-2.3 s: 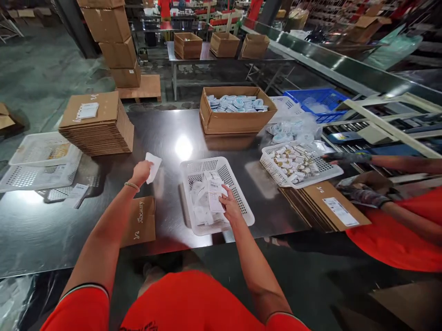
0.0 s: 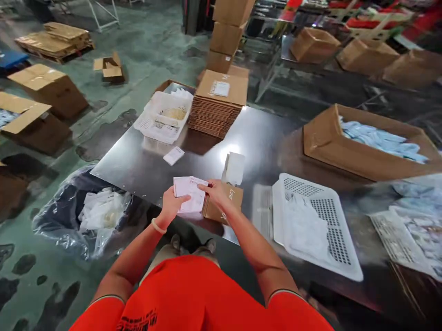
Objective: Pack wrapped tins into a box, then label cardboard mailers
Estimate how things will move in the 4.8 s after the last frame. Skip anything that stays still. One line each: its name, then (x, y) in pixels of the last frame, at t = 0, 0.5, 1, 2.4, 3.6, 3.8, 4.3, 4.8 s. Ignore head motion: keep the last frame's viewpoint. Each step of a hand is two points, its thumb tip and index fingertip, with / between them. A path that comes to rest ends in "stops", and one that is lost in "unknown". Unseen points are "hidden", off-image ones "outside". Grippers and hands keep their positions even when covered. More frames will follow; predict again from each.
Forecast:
folded strip of shipping labels: (189, 195) (187, 224) (194, 218) (188, 205) (179, 192) (177, 190) (158, 183) (161, 181)
white printed label slip: hidden hidden hidden (207, 178) (206, 186) (198, 179) (175, 154) (174, 151)
right hand: (196, 185)/(202, 191) (204, 205)/(204, 209) (202, 206)/(204, 211) (221, 167)/(221, 173) (210, 174)/(212, 176) (198, 165)/(202, 167) (174, 155)/(180, 160) (171, 155)/(173, 148)

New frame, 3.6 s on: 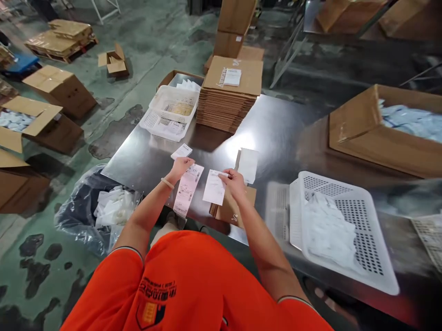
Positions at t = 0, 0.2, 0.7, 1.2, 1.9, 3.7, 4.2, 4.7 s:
folded strip of shipping labels: (186, 195) (185, 193) (166, 184) (168, 183) (215, 202) (214, 235) (211, 230) (209, 224)
white printed label slip: (215, 187) (206, 179) (182, 154) stops
flat brown cardboard mailer: hidden hidden hidden hidden hidden (236, 203) (226, 200) (263, 213)
right hand: (219, 175)/(221, 176) (205, 166)/(210, 167) (180, 156)/(187, 160) (178, 155)/(179, 147) (223, 189)/(222, 188) (226, 203)/(228, 191) (233, 201)/(236, 197) (277, 219)/(279, 215)

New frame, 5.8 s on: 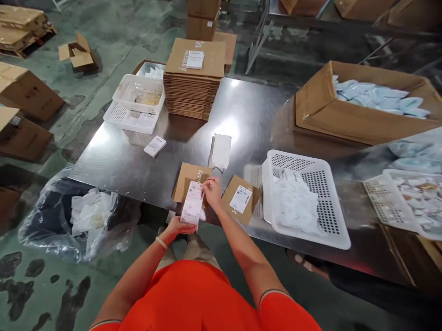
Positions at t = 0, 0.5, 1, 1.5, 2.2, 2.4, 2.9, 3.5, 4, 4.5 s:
folded strip of shipping labels: (191, 210) (177, 230) (182, 214) (181, 218) (180, 221) (186, 215) (183, 216) (175, 215) (188, 215) (177, 229)
flat brown cardboard mailer: (192, 183) (192, 183) (198, 184) (238, 199) (238, 199) (238, 199) (238, 199) (238, 199) hidden hidden
flat brown cardboard mailer: hidden hidden hidden (192, 183) (192, 183) (192, 183) (192, 183) (193, 184) (239, 200) (239, 200)
left hand: (196, 227)/(195, 223) (181, 237)/(180, 230) (185, 210)/(185, 196) (182, 219)/(179, 204) (186, 227)/(183, 218) (192, 227)/(189, 220) (188, 230)/(186, 226) (180, 206)/(180, 194) (190, 229)/(190, 217) unknown
right hand: (202, 185)/(202, 188) (190, 181)/(195, 168) (211, 191)/(213, 188) (183, 237)/(183, 232) (184, 223)/(184, 222) (193, 206)/(192, 208) (200, 174)/(204, 167) (209, 188)/(213, 183) (222, 213)/(224, 204) (182, 225)/(182, 222)

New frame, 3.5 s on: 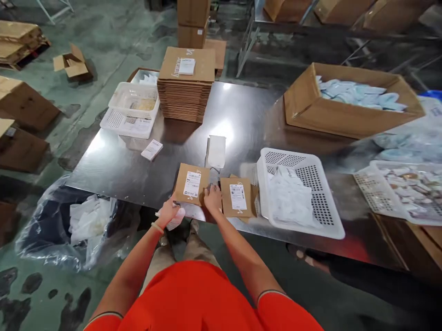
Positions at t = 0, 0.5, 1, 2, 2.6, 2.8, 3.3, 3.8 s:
folded strip of shipping labels: (175, 217) (188, 215) (177, 230) (187, 209) (176, 212) (173, 213) (190, 221) (184, 224)
flat brown cardboard mailer: (191, 185) (237, 198) (236, 197) (236, 197) (236, 197) (236, 197) hidden hidden
flat brown cardboard mailer: hidden (191, 184) (191, 184) (191, 184) (191, 184) (193, 183) (239, 196) (239, 196)
left hand: (180, 208)/(179, 195) (190, 228)/(190, 217) unknown
right hand: (207, 188)/(211, 183) (222, 212)/(222, 203) (182, 226)/(183, 223) (200, 177)/(199, 178) (195, 182)/(202, 173) (206, 187)/(209, 183) (217, 212)/(219, 203) (187, 221)/(190, 217)

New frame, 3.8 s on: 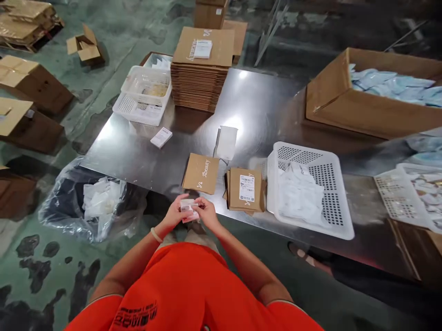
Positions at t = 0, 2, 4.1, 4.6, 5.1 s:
folded strip of shipping labels: (189, 210) (192, 208) (186, 215) (192, 203) (191, 201)
flat brown cardboard mailer: (202, 173) (243, 182) (249, 187) (249, 187) hidden
flat brown cardboard mailer: hidden (203, 171) (203, 171) (221, 173) (248, 183)
left hand: (191, 207)/(187, 196) (199, 206)/(198, 203) (191, 210)/(190, 204) (196, 197)/(196, 187) (193, 183)/(188, 177)
right hand: (192, 206)/(195, 203) (253, 188)/(260, 182) (206, 171)/(212, 163) (236, 178)/(240, 173) unknown

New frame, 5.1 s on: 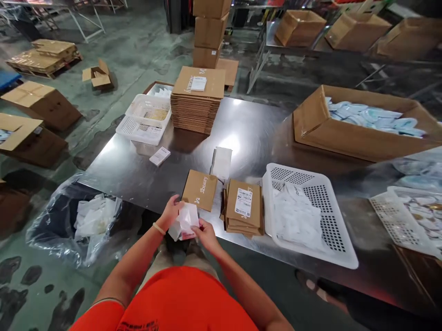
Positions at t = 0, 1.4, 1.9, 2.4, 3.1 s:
flat brown cardboard mailer: (200, 189) (200, 189) (199, 189) (230, 193) (243, 199)
left hand: (188, 203)/(183, 196) (191, 242)/(187, 238) unknown

